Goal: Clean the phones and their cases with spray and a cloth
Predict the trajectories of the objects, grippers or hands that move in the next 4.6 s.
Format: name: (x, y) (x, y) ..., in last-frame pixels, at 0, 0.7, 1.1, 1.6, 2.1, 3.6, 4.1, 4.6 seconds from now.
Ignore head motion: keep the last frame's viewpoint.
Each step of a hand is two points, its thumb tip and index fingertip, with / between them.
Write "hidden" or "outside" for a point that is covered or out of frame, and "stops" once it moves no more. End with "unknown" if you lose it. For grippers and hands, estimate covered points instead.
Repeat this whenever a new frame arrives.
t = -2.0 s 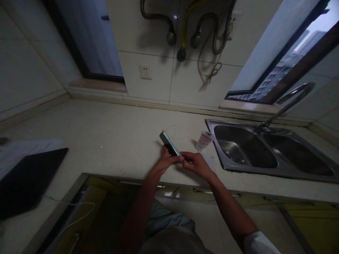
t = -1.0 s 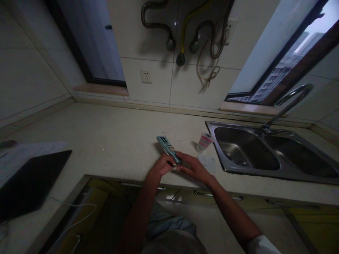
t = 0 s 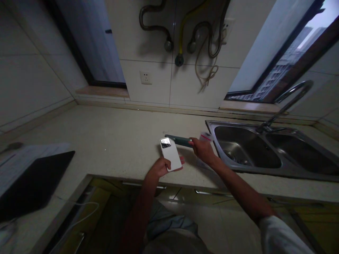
white smartphone with black screen: (171, 154) (163, 153) (161, 155) (159, 157) (158, 145) (156, 154) stops
teal cartoon phone case: (180, 140) (180, 149) stops
white and pink cleaner tube: (205, 140) (205, 140) (205, 140) (204, 142) (204, 141) (196, 147) (196, 153) (196, 157)
left hand: (169, 168)/(178, 154) (167, 153)/(164, 149) (163, 150)/(162, 149) (159, 152)/(159, 152) (154, 150)/(155, 144) (189, 153)/(183, 145) (180, 148)/(184, 148) (178, 149)/(184, 150)
right hand: (188, 143)/(187, 142) (188, 155)/(190, 152) (197, 156)/(196, 151) (208, 144)/(214, 138) (203, 145)/(206, 141) (197, 147)/(196, 146) (192, 156)/(193, 150) (190, 158)/(192, 154)

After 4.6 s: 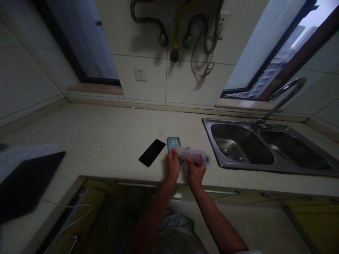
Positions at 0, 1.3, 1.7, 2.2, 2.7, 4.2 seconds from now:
white and pink cleaner tube: (192, 155) (193, 149) (196, 148) (212, 148) (219, 149) (206, 154)
small white cleaning cloth: (203, 161) (203, 161) (204, 160) (205, 159) (205, 158) (192, 161)
left hand: (174, 147)/(180, 149) (171, 145)/(175, 146) (163, 150)/(159, 140) (162, 150)/(154, 144) (200, 155)/(197, 153) (183, 151)/(189, 149)
right hand: (186, 157)/(188, 152) (196, 147)/(193, 148) (204, 147)/(205, 144) (222, 148)/(220, 146) (230, 150)/(228, 146) (200, 157)/(203, 151)

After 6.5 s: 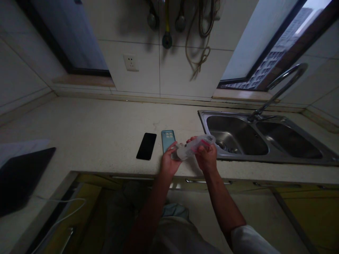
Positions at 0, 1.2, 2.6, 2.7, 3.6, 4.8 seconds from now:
white and pink cleaner tube: (196, 146) (196, 145) (198, 132) stops
small white cleaning cloth: (176, 154) hidden (170, 147) (173, 147) (186, 150) (157, 134)
right hand: (200, 147)/(197, 139) (196, 144)/(195, 138) (191, 144)/(195, 138) (176, 147)/(174, 147) (188, 140)/(186, 144) (153, 150)/(155, 132)

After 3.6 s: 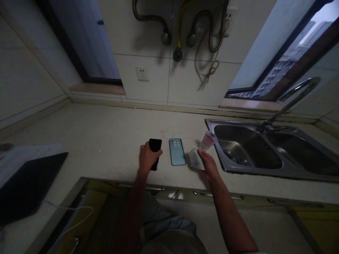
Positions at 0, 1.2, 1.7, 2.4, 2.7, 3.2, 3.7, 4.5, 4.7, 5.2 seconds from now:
white smartphone with black screen: (154, 154) hidden (165, 158) (163, 157) (166, 155) (160, 156) (162, 158) (164, 160) (163, 159) (167, 162)
small white cleaning cloth: (195, 159) (166, 142) (160, 173) (170, 160) (171, 154) (158, 161) (156, 154) (169, 158) (165, 150) (164, 145)
right hand: (198, 150)/(195, 154) (162, 158)/(165, 140) (162, 198)/(158, 172) (174, 167)/(172, 157) (179, 161)/(175, 153) (162, 168)/(157, 159) (158, 163)/(155, 152) (174, 163)/(169, 155) (170, 156)/(165, 149) (165, 146)/(162, 142)

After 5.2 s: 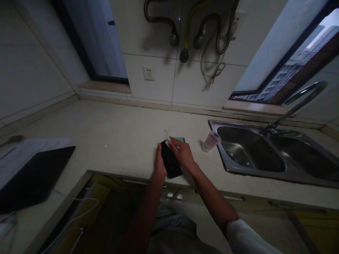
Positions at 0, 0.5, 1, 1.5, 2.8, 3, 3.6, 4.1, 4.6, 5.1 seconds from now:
white smartphone with black screen: (171, 159) (168, 158) (162, 154) (161, 155) (159, 152) stops
teal cartoon phone case: (181, 140) (181, 140) (181, 140) (181, 140) (182, 150) (181, 153) (186, 159) (184, 161) (181, 158) (180, 159)
small white cleaning cloth: (168, 143) (177, 165) (184, 161) (184, 152) (191, 149) (191, 148) (185, 146) (178, 145) (181, 171) (184, 166)
left hand: (160, 144)/(170, 146) (157, 144)/(167, 149) (159, 138)/(160, 144) (168, 145)/(158, 137) (174, 146)/(175, 143) (176, 147)/(176, 145) (175, 146)/(181, 147) (173, 146)/(182, 145) (167, 145)/(179, 143) (167, 145)/(179, 144)
right hand: (169, 144)/(166, 140) (179, 167)/(175, 163) (187, 160)/(185, 158) (187, 150)/(185, 152) (194, 147)/(192, 144) (195, 147)/(193, 144) (190, 145)/(185, 142) (178, 151)/(174, 149) (183, 177)/(183, 180) (191, 167)/(189, 169)

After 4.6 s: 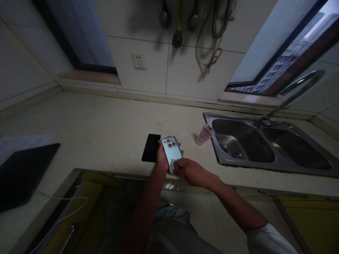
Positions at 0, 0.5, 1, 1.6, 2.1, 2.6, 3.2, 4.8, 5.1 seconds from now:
small white cleaning cloth: (173, 166) (177, 161) (174, 163) (169, 166) (182, 145) (172, 142) (175, 164) (180, 149) (187, 168)
left hand: (159, 140)/(171, 137) (159, 140)/(172, 138) (166, 140)/(178, 142) (158, 140)/(172, 138) (173, 143)/(176, 142) unknown
right hand: (175, 172)/(175, 175) (184, 161)/(182, 163) (173, 141)/(169, 142) (172, 172)/(169, 174) (191, 147)/(188, 144) (175, 143)/(171, 142) (174, 165)/(177, 172) (183, 152)/(177, 148) (194, 168)/(188, 166)

